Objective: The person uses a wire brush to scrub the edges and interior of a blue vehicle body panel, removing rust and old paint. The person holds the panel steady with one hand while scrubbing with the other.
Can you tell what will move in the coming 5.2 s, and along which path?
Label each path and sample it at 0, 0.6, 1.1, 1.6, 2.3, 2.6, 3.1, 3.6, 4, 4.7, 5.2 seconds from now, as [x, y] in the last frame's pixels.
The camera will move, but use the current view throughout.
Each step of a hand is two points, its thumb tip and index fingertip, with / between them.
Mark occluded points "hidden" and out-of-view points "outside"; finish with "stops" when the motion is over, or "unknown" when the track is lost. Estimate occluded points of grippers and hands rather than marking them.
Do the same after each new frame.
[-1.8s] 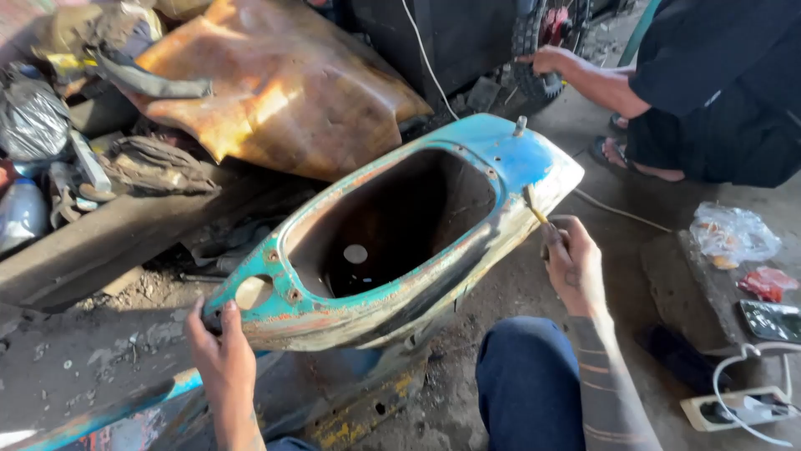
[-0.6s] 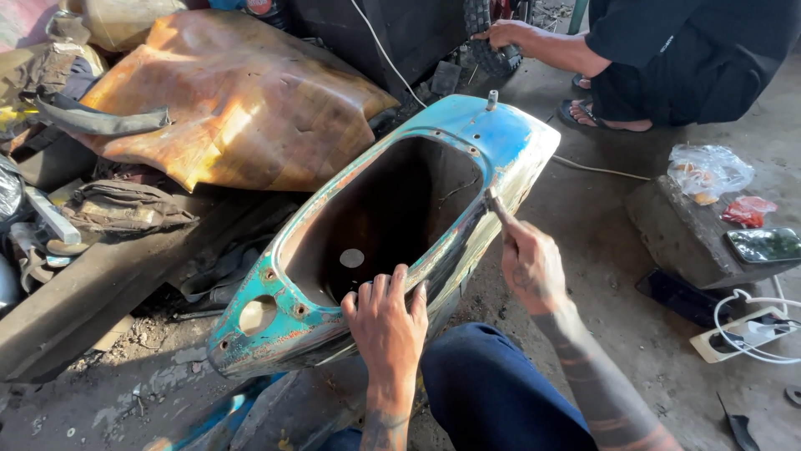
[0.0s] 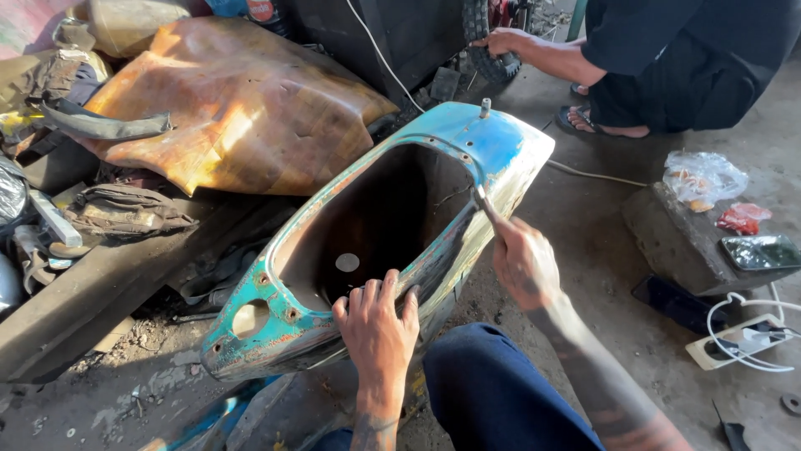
yellow-handled wire brush: [492, 213] [495, 224] [490, 202] [491, 216] [496, 228] [493, 220] [492, 207] [497, 233] [492, 234] [499, 229] [506, 200]
right hand: [506, 235]/[485, 197] [510, 247]/[488, 210] [505, 223]/[481, 184] [509, 239]/[485, 200] [515, 255]/[486, 212] [517, 250]/[485, 206] [513, 239]/[483, 194] [519, 261]/[486, 219] [523, 279]/[483, 220] [519, 250]/[492, 208] [522, 222]/[495, 177]

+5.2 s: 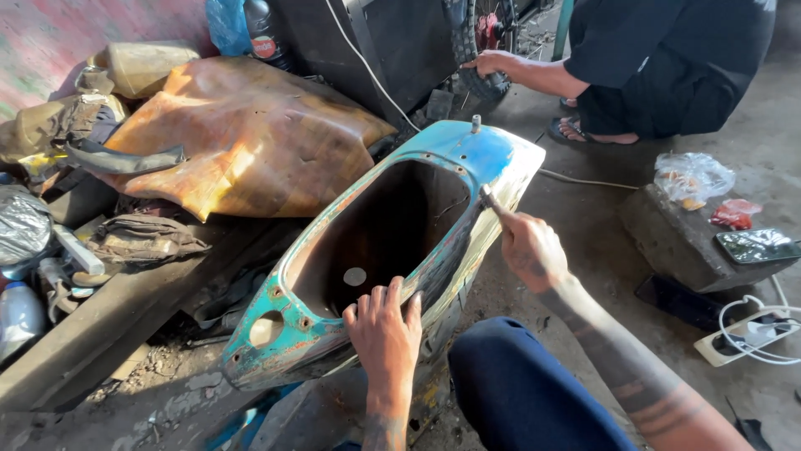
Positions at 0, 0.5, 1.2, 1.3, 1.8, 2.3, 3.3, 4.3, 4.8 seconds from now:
yellow-handled wire brush: [498, 209] [488, 226] [488, 217] [486, 220] [490, 231] [491, 209] [475, 214] [518, 192] [487, 225]
right hand: [514, 228]/[486, 188] [507, 246]/[478, 210] [514, 239]/[482, 197] [505, 246]/[476, 200] [506, 257]/[491, 252] [514, 229]/[481, 186] [511, 255]/[460, 196] [533, 205]/[508, 171] [518, 241]/[483, 232]

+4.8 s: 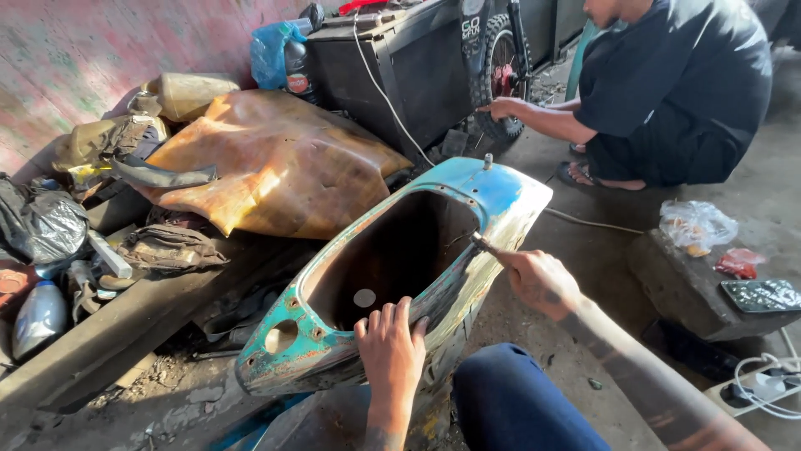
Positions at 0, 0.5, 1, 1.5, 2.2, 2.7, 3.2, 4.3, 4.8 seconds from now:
yellow-handled wire brush: [493, 251] [516, 214] [498, 217] [500, 219] [503, 230] [502, 246] [498, 237] [492, 266] [530, 221]
right hand: [522, 267]/[489, 258] [535, 228]/[507, 207] [520, 227]/[486, 205] [521, 237]/[489, 201] [521, 246]/[495, 223] [523, 275]/[500, 256] [506, 254]/[499, 248] [512, 293]/[483, 259] [544, 241]/[551, 235]

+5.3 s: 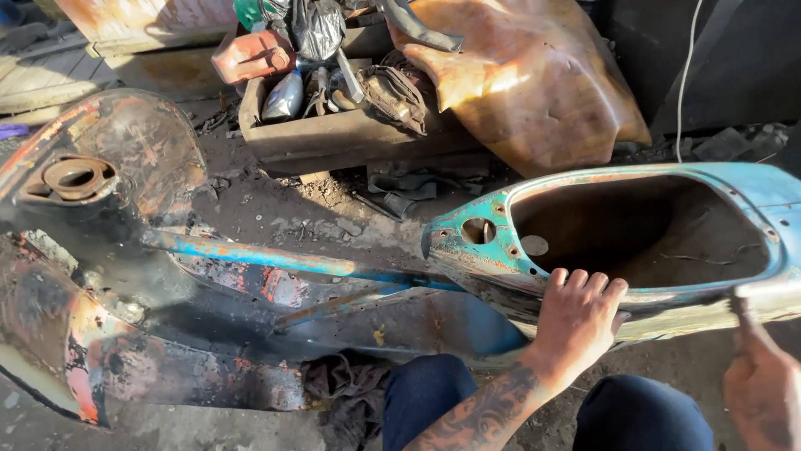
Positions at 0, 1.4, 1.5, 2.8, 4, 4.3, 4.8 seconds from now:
yellow-handled wire brush: [747, 319] [757, 310] [800, 303] [778, 313] [687, 338] [794, 276] [719, 317]
left hand: [620, 314]/[618, 286] [619, 320]/[615, 289] [619, 319]/[614, 288] [617, 321]/[616, 287] [621, 319]/[617, 286] [616, 314]/[619, 289] [449, 239]/[441, 221]
right hand: [749, 364]/[742, 302] [750, 350]/[743, 340] [789, 340]/[776, 333] [780, 351]/[765, 316] [689, 374]/[677, 328] [784, 295]/[786, 264] [749, 299]/[718, 307]

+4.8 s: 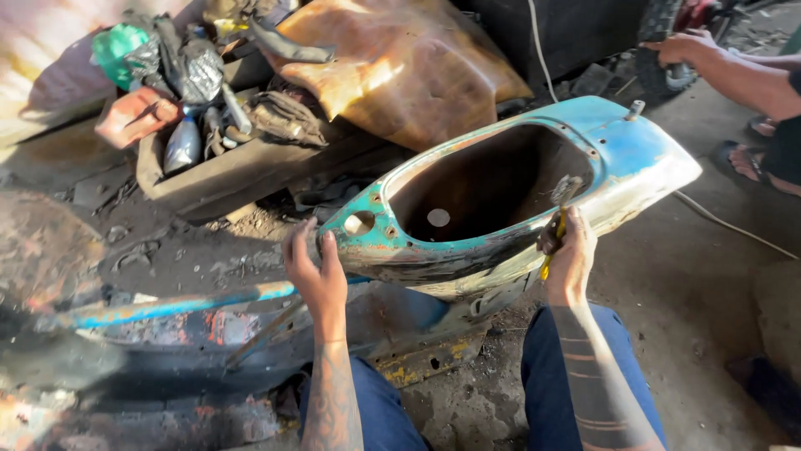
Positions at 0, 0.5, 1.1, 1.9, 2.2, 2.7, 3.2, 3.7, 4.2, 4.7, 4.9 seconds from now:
yellow-handled wire brush: [557, 229] [604, 233] [494, 266] [492, 242] [461, 235] [310, 272] [338, 262] [364, 258] [347, 248] [306, 270] [293, 269]
left hand: [327, 233]/[314, 220] [339, 228]/[332, 218] [345, 229]/[330, 216] [488, 275]/[476, 253] [458, 261]/[463, 259] [309, 289]/[308, 264] [327, 281]/[327, 261] [353, 277]/[351, 255] [344, 270]/[342, 254] [297, 289]/[296, 273] [283, 289]/[286, 273]
right hand: [572, 208]/[555, 222] [558, 215]/[578, 241] [462, 267]/[481, 276] [493, 248]/[478, 236] [486, 254]/[475, 257] [495, 236]/[495, 234] [496, 242]/[496, 234] [493, 240]/[495, 234] stops

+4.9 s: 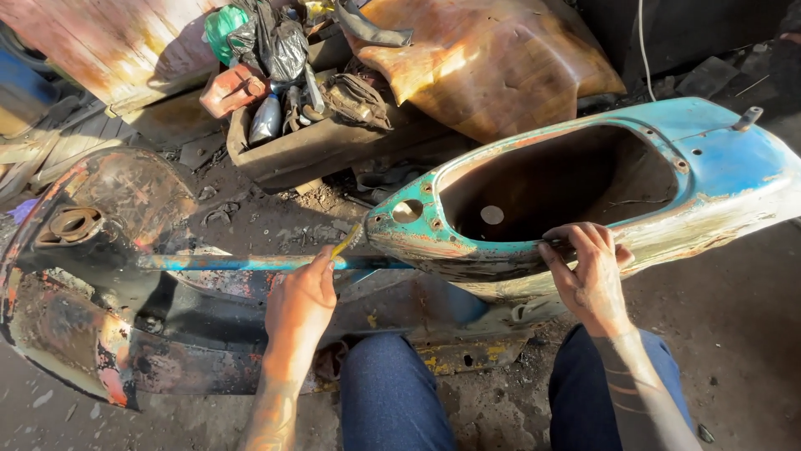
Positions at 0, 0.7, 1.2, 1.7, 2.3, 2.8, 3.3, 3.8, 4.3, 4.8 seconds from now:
yellow-handled wire brush: [339, 248] [374, 226] [365, 219] [383, 228] [340, 246] [337, 233] [325, 227] [331, 220] [346, 216] [334, 225]
left hand: [328, 265]/[333, 250] [362, 246]/[363, 232] [354, 236]/[354, 223] [368, 251]/[370, 234] [329, 264]/[336, 249] [341, 234]/[330, 252] [352, 216]/[330, 242] [366, 217]/[339, 240] [386, 217]/[358, 235] [369, 219]/[352, 225]

